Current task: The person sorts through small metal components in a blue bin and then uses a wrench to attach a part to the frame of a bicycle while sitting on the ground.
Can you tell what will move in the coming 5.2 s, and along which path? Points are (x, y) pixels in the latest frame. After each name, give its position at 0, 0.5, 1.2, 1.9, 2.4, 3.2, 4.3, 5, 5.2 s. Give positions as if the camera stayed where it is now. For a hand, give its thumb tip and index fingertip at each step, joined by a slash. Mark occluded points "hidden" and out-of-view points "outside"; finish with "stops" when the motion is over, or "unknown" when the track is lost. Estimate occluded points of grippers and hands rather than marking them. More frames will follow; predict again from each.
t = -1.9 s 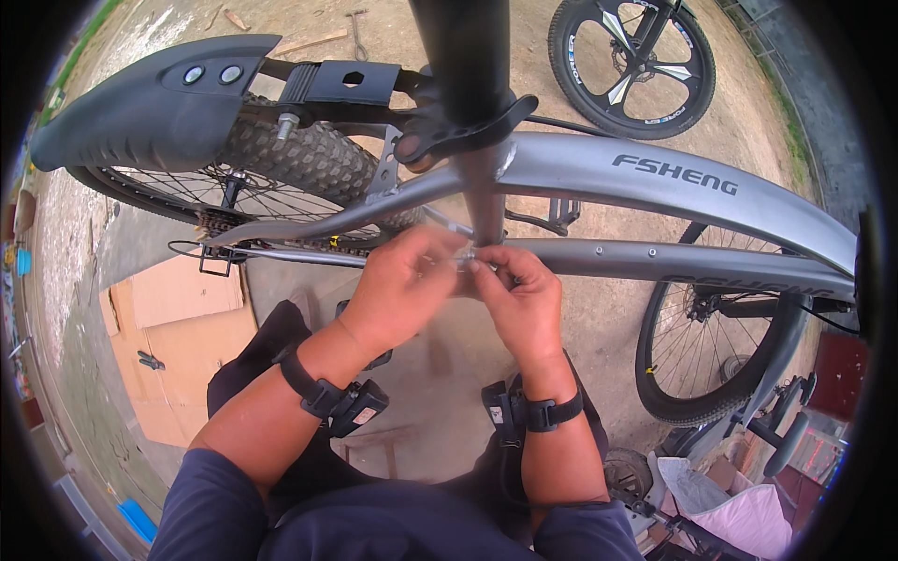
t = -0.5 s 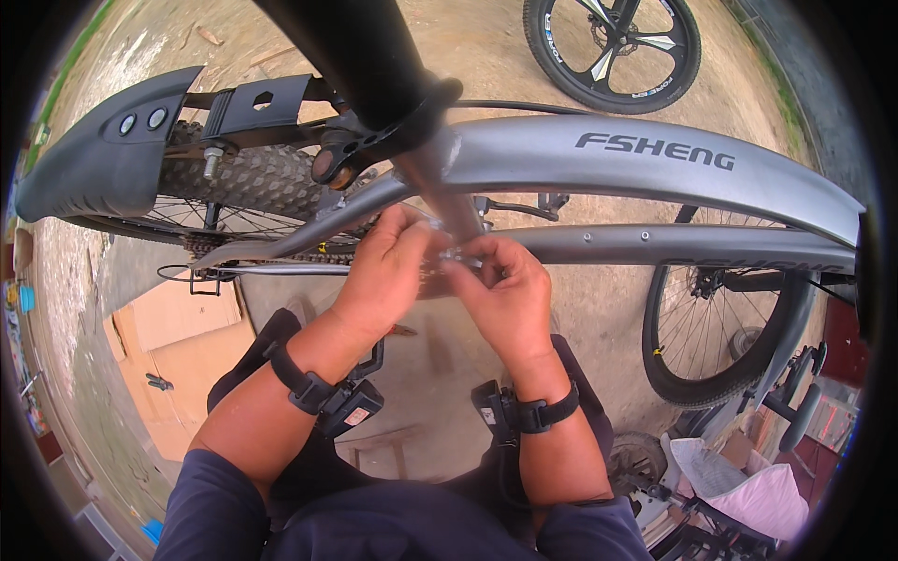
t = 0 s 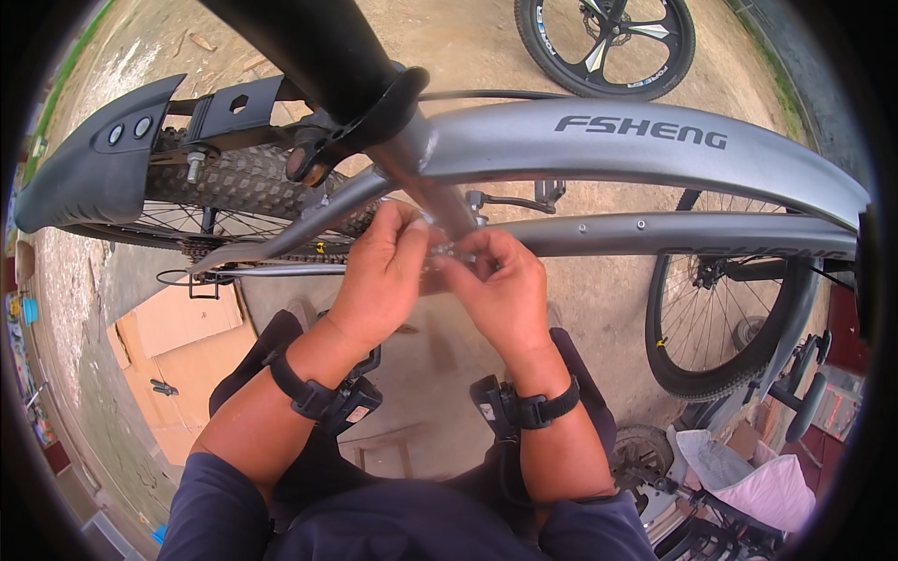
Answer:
left hand: (419, 222)/(425, 229) (416, 231)/(422, 238) (415, 230)/(411, 233) (415, 240)/(425, 229) (420, 245)/(428, 236) (433, 236)/(440, 233) stops

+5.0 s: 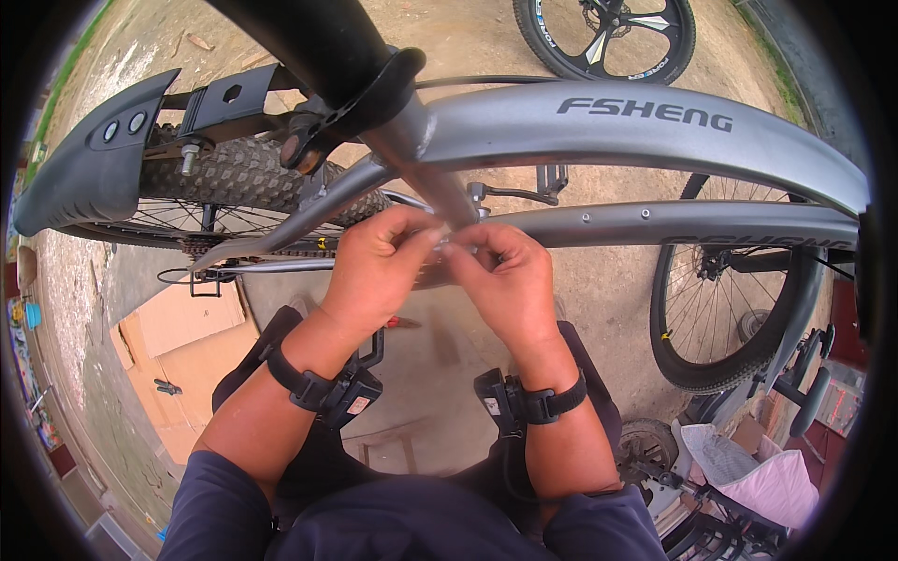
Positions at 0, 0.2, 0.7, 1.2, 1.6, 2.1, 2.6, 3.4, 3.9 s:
left hand: (435, 232)/(439, 230) (437, 232)/(440, 229) (435, 233)/(438, 231) (427, 238)/(432, 238) (427, 247)/(429, 246) (428, 260)/(430, 254) (424, 270)/(428, 258) (421, 269)/(427, 255) (407, 215)/(420, 217)

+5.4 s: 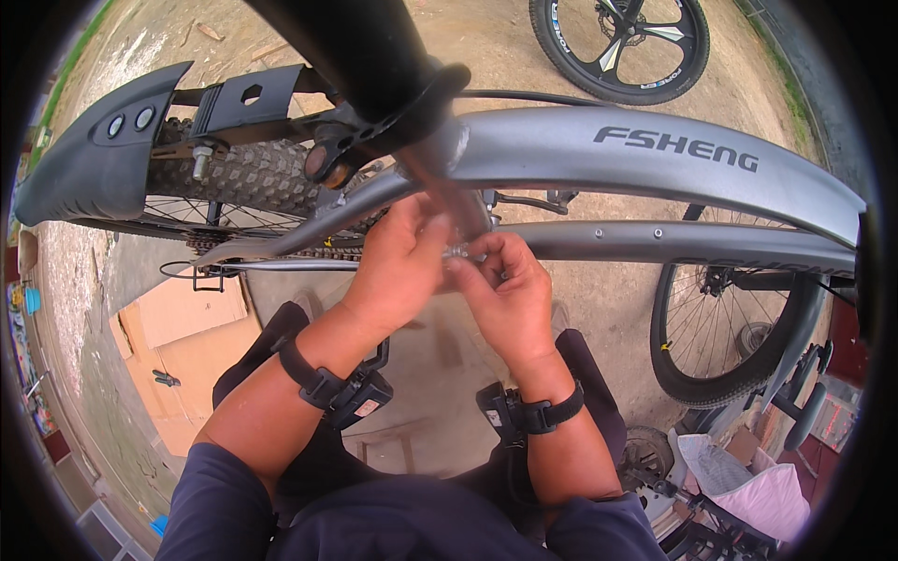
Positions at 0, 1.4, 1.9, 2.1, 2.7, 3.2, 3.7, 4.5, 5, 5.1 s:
left hand: (442, 215)/(448, 203) (454, 231)/(450, 209) (455, 231)/(446, 214) (453, 226)/(448, 204) (453, 232)/(447, 214) (448, 227)/(450, 217) (440, 227)/(448, 224) (438, 229)/(443, 237) (431, 228)/(436, 237) (430, 229)/(433, 235)
right hand: (456, 266)/(473, 254) (460, 282)/(482, 267) (472, 283)/(488, 266) (470, 278)/(482, 262) (460, 266)/(481, 273) (458, 269)/(480, 271) (453, 278)/(475, 267) (452, 276)/(477, 271) (454, 266)/(477, 279) (454, 272)/(477, 271)

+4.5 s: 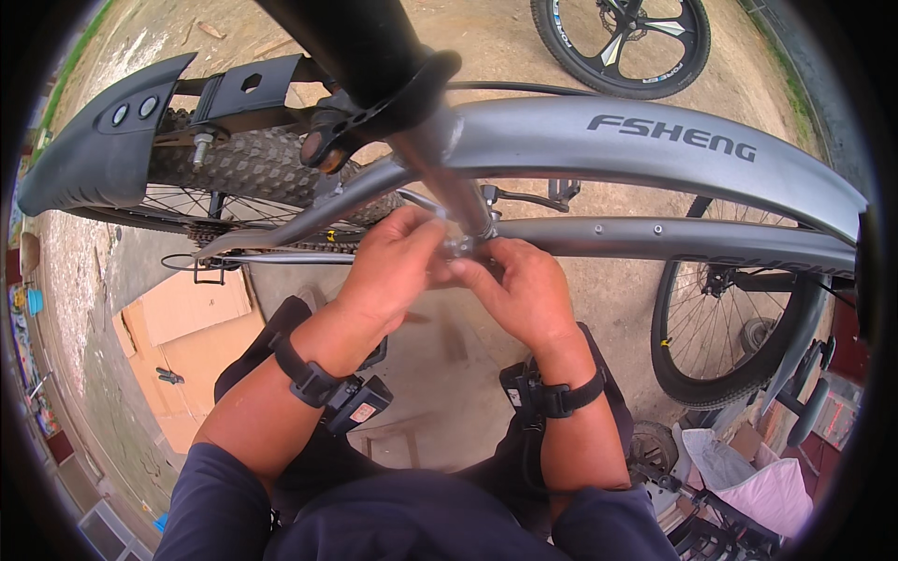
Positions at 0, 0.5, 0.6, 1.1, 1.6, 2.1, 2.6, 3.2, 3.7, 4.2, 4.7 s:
left hand: (443, 220)/(448, 228) (436, 219)/(441, 229) (435, 220)/(438, 227) (433, 221)/(438, 226) (434, 223)/(438, 227) (437, 224)/(441, 229) (430, 248)/(431, 248) (437, 272)/(432, 270) (446, 286)/(440, 282) (466, 299)/(455, 294) (450, 307)/(445, 294)
right hand: (457, 267)/(482, 262) (460, 257)/(482, 270) (459, 263)/(482, 263) (459, 257)/(466, 239) (469, 253)/(464, 241) (473, 250)/(468, 239) (473, 250)/(471, 243) (470, 250)/(474, 242) (469, 254)/(474, 244) (465, 274)/(466, 271) (461, 273)/(463, 277)

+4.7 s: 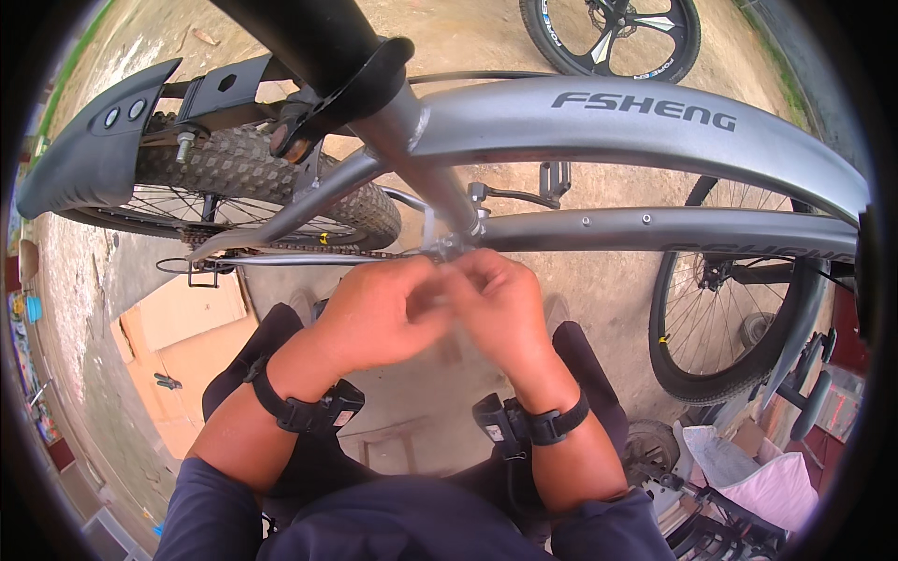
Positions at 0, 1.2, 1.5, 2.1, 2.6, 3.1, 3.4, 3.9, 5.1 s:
left hand: (436, 306)/(431, 292) (430, 241)/(431, 244) (427, 236)/(429, 250) (430, 236)/(432, 246) (427, 233)/(431, 244) (431, 237)/(433, 247) (428, 244)/(426, 243) (429, 233)/(433, 249) (430, 233)/(436, 245)

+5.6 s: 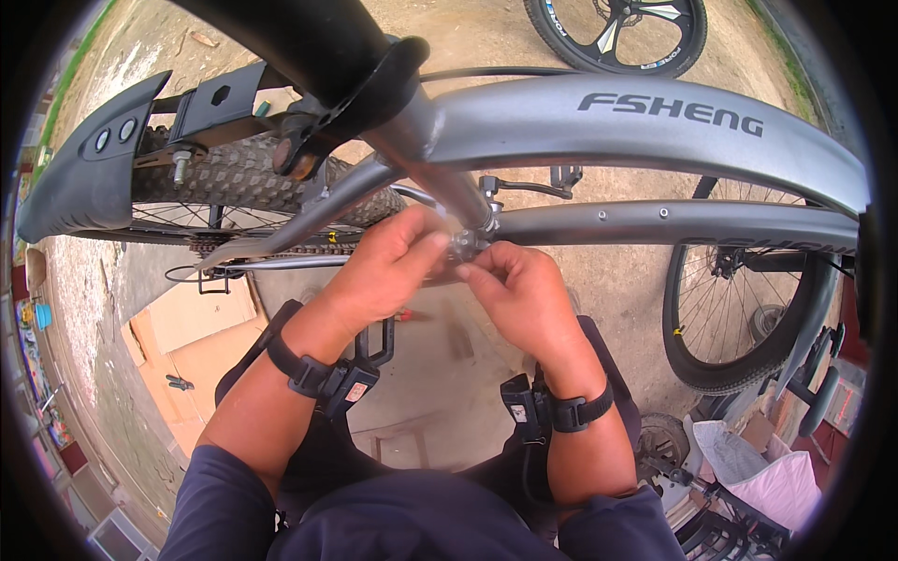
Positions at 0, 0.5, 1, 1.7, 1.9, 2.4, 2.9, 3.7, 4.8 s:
left hand: (441, 235)/(446, 241) (444, 227)/(447, 248) (442, 230)/(448, 250) (447, 252)/(449, 231) (448, 253)/(445, 233) (446, 251)/(439, 230) (453, 252)/(439, 241) (452, 251)/(434, 243) (445, 249)/(438, 240)
right hand: (466, 273)/(475, 275) (470, 270)/(477, 272) (485, 255)/(492, 255) (488, 253)/(490, 252) (490, 254)/(489, 248) (491, 249)/(492, 243) (495, 243)/(498, 241) (487, 236)/(491, 229) (474, 237)/(470, 238)

